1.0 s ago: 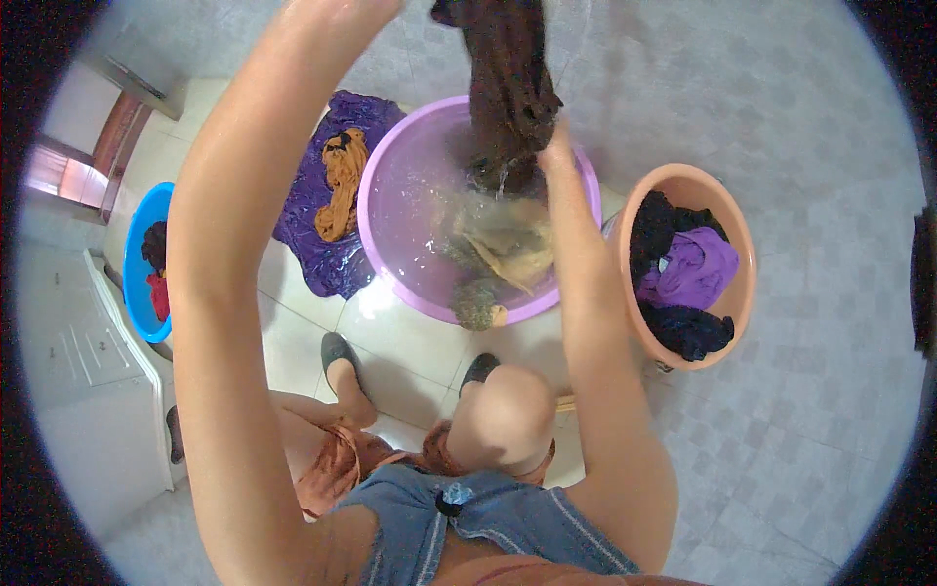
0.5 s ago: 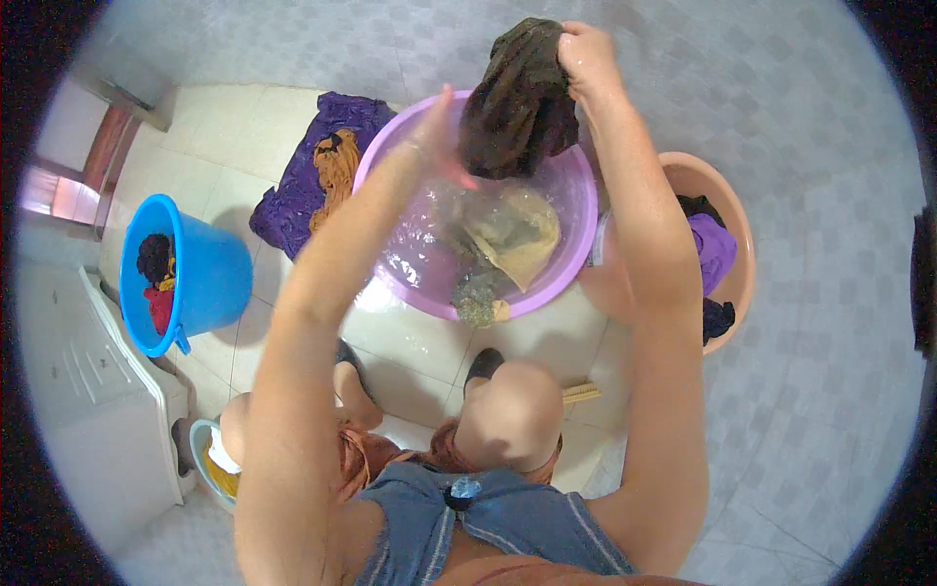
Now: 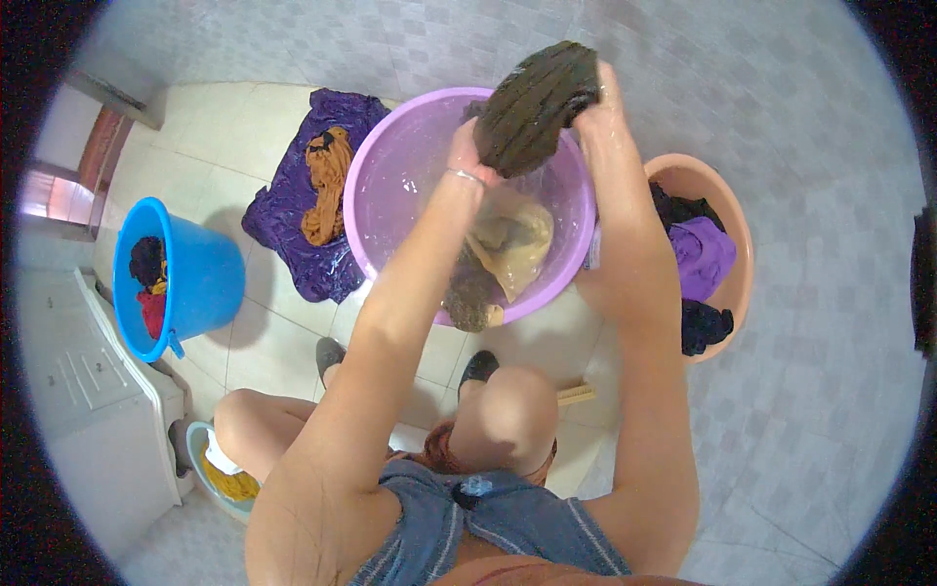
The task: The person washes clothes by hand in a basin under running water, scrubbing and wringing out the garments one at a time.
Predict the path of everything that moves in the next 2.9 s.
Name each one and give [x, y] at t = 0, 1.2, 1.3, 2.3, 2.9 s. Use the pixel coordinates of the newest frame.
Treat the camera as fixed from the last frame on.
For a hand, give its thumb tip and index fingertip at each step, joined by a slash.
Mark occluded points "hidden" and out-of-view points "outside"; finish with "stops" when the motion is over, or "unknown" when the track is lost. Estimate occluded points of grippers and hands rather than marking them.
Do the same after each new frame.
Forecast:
dark brown wet garment: [533, 105] [520, 138] [520, 137] [487, 247] [301, 140]
left hand: [494, 108]/[520, 98] [477, 100]/[508, 101] [478, 104]/[503, 104] [495, 330]/[490, 317] [300, 165]/[295, 124]
right hand: [585, 53]/[564, 52] [568, 132]/[559, 124] [574, 130]/[561, 121] [465, 217]/[473, 231] [480, 171]/[489, 168]

